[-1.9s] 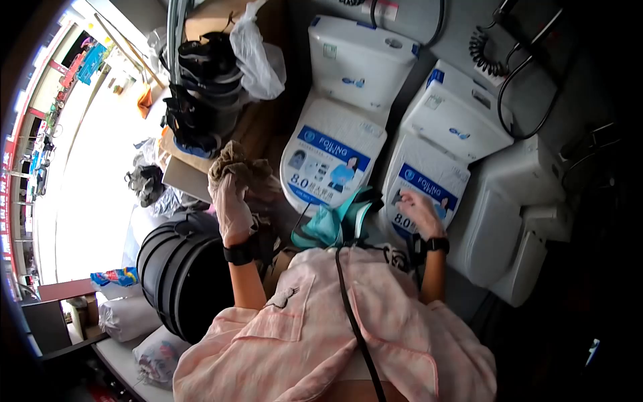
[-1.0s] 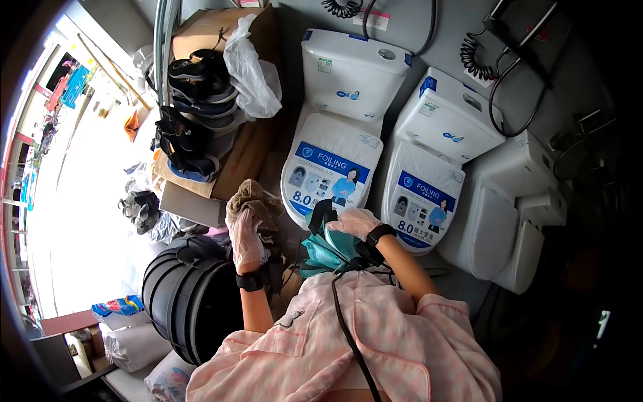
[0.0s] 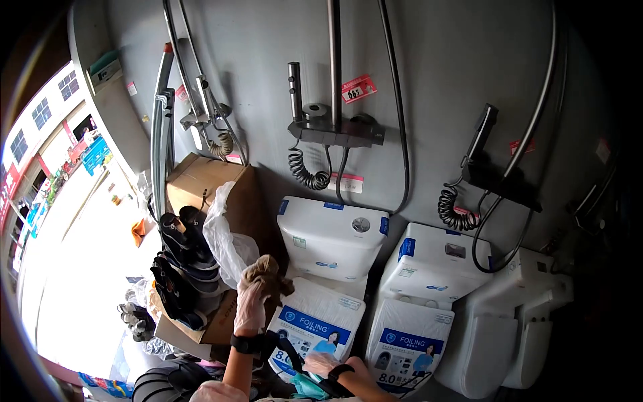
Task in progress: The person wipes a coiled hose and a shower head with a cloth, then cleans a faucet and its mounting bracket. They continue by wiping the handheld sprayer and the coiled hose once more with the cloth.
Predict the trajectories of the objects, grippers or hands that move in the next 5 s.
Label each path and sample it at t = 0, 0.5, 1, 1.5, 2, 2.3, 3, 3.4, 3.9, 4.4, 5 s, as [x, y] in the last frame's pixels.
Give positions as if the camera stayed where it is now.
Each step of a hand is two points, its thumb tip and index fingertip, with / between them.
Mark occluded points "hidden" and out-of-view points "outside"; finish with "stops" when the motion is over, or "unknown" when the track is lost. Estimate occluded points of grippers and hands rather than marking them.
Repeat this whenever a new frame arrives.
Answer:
brown cloth: [265, 274] [336, 116] [391, 130] [344, 125] [311, 120] [356, 125] [272, 97] [283, 63] [279, 139] [310, 201] [378, 220]
left hand: [268, 281]/[272, 267] [342, 132]/[334, 113] [392, 139]/[392, 127] [337, 129]/[336, 119] [311, 121]/[303, 117] [349, 127]/[346, 120] [277, 99]/[277, 90] [288, 69]/[285, 58] [281, 144]/[280, 137] [312, 206]/[303, 191] [297, 105]/[286, 98]
right hand: [305, 365]/[310, 364] [356, 301]/[358, 304] [407, 288]/[404, 289] [396, 286]/[395, 287] [416, 289]/[415, 291] [422, 297]/[420, 299] [404, 289]/[404, 288] [391, 282]/[390, 283] [396, 286]/[395, 287] [313, 199]/[305, 200] [393, 217]/[377, 212]

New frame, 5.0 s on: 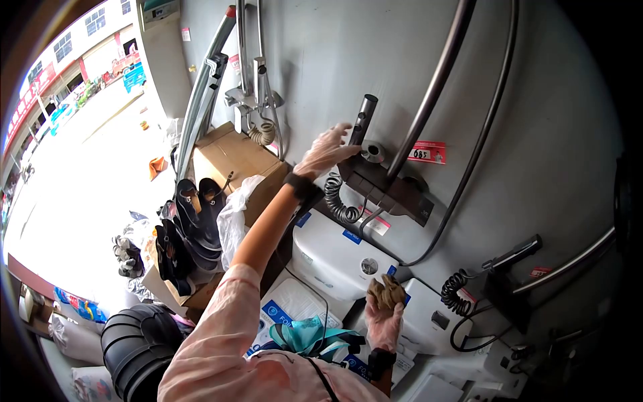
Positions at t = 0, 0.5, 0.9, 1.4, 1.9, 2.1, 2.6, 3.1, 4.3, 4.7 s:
brown cloth: [386, 294] [401, 322] [378, 311] [356, 317] [301, 337] [260, 358] [359, 304] [298, 343] [300, 345] [279, 335]
metal handheld sprayer: [362, 121] [352, 88] [269, 136] [211, 288] [188, 380] [187, 401] outside outside [200, 359] [175, 340]
dark coiled hose: [340, 203] [338, 199] [316, 216] [318, 255] [325, 274] [316, 291] [319, 295] [321, 284] [317, 281] [307, 276]
left hand: [357, 145]/[348, 127] [365, 100]/[358, 99] [292, 148]/[289, 146] [243, 285]/[241, 284] [221, 384]/[218, 374] outside/[220, 398] outside outside [230, 360]/[229, 357] [188, 350]/[196, 346]
right hand: [399, 303]/[388, 283] [416, 332]/[408, 313] [394, 318]/[384, 301] [377, 321]/[362, 306] [300, 342]/[300, 325] [268, 358]/[251, 350] [354, 308]/[361, 292] [289, 353]/[290, 330] [300, 354]/[293, 328] [274, 345]/[286, 319]

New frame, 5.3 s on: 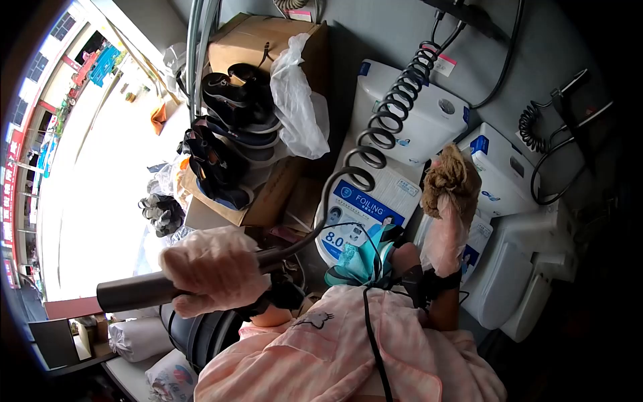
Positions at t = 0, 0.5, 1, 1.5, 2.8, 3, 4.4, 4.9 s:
brown cloth: [450, 183] [308, 237] [365, 194] [407, 87] [405, 80] [388, 119] [328, 248] [363, 185]
metal handheld sprayer: [169, 285] [153, 370] [203, 381] [181, 353] [178, 342] [179, 338] [227, 298] [205, 307]
dark coiled hose: [394, 111] [378, 134] [399, 166] [376, 175] [357, 173] [347, 181] [384, 177] [387, 153]
left hand: [170, 307]/[197, 287] [146, 389]/[154, 372] [248, 397]/[242, 377] [198, 368]/[209, 351] [186, 351]/[196, 337] [186, 347]/[195, 335] [216, 288]/[226, 287] [192, 295]/[201, 298]
right hand: [445, 190]/[462, 155] [312, 246]/[298, 230] [363, 198]/[359, 172] [406, 90]/[405, 71] [404, 80]/[402, 65] [386, 124]/[383, 104] [335, 239]/[322, 231] [359, 192]/[356, 174]

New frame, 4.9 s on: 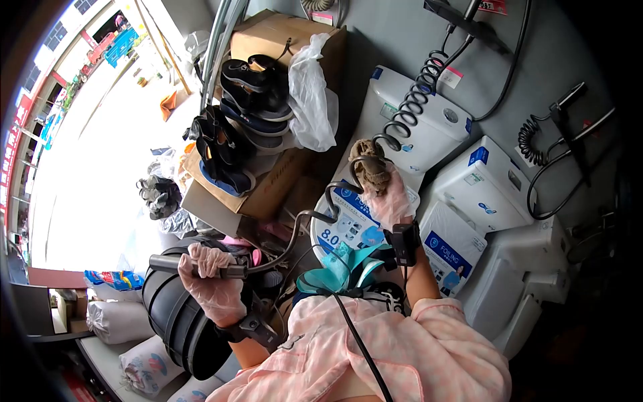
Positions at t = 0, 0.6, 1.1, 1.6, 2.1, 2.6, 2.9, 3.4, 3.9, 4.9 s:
brown cloth: [370, 167] [400, 151] [386, 149] [370, 159] [371, 187] [397, 212] [412, 173] [382, 154] [428, 165] [442, 202]
metal handheld sprayer: [196, 266] [183, 274] [177, 283] [181, 283] [184, 281] [191, 267] [184, 266] [177, 275] [198, 255] [422, 142]
dark coiled hose: [397, 131] [367, 147] [352, 142] [348, 143] [364, 166] [349, 125] [376, 150] [357, 138] [406, 154] [442, 104]
left hand: [185, 251]/[193, 256] [172, 259]/[181, 265] [170, 268]/[178, 274] [173, 273]/[183, 275] [181, 273]/[189, 274] [183, 256]/[192, 259] [177, 256]/[186, 257] [169, 267]/[178, 268] [187, 242]/[195, 245] [430, 162]/[430, 161]
right hand: [366, 172]/[364, 157] [409, 147]/[399, 141] [383, 150]/[376, 137] [370, 163]/[358, 138] [364, 197]/[354, 178] [387, 213]/[399, 200] [419, 171]/[418, 148] [382, 155]/[375, 129] [435, 169]/[431, 135] [429, 209]/[431, 176]

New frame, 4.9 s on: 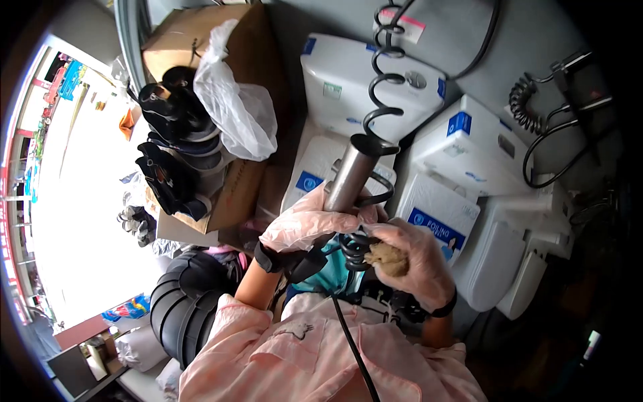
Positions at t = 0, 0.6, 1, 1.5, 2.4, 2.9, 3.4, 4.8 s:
brown cloth: [388, 258] [394, 173] [355, 195] [359, 193] [385, 154] [372, 193] [366, 135] [390, 26]
metal handheld sprayer: [350, 179] [380, 253] [373, 273] [381, 269] [354, 265] [335, 287] [361, 293] [307, 238]
dark coiled hose: [384, 100] [360, 119] [353, 134] [359, 138] [345, 132] [350, 131] [360, 110] [351, 87]
left hand: [356, 224]/[369, 198] [351, 234]/[351, 209] [332, 253]/[338, 233] [349, 260]/[353, 239] [327, 244]/[323, 232] [311, 261]/[310, 246] [335, 277]/[340, 261] [306, 245]/[299, 229]
right hand: [373, 263]/[369, 228] [385, 185]/[379, 162] [358, 225]/[337, 205] [366, 204]/[349, 190] [374, 167]/[361, 138] [377, 194]/[364, 183] [379, 140]/[360, 124] [392, 36]/[390, 18]

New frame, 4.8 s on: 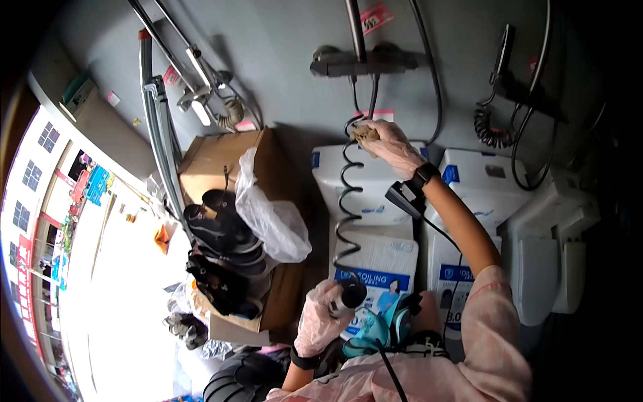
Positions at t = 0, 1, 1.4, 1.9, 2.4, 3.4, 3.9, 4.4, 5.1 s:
brown cloth: [363, 135] [373, 172] [365, 191] [442, 231] [493, 289] [478, 275] [483, 263] [377, 39] [403, 46]
metal handheld sprayer: [347, 297] [309, 272] [313, 283] [294, 233] [232, 76] [305, 19] [308, 23] stops
dark coiled hose: [350, 191] [347, 190] [347, 200] [356, 190] [324, 124] [354, 81] [354, 82] [334, 92] [334, 92]
left hand: [347, 303]/[340, 292] [337, 296]/[340, 280] [349, 298]/[350, 281] [313, 241]/[322, 237] [250, 67]/[247, 69] [316, 16]/[318, 27] [319, 27]/[319, 37] [321, 38]/[315, 44] [321, 44]/[310, 43]
right hand: [366, 143]/[361, 128] [373, 177]/[375, 168] [369, 193]/[366, 179] [445, 235]/[448, 226] [495, 283]/[496, 273] [476, 275]/[478, 272] [481, 258]/[488, 252] [383, 35]/[375, 30] [413, 44]/[403, 36]

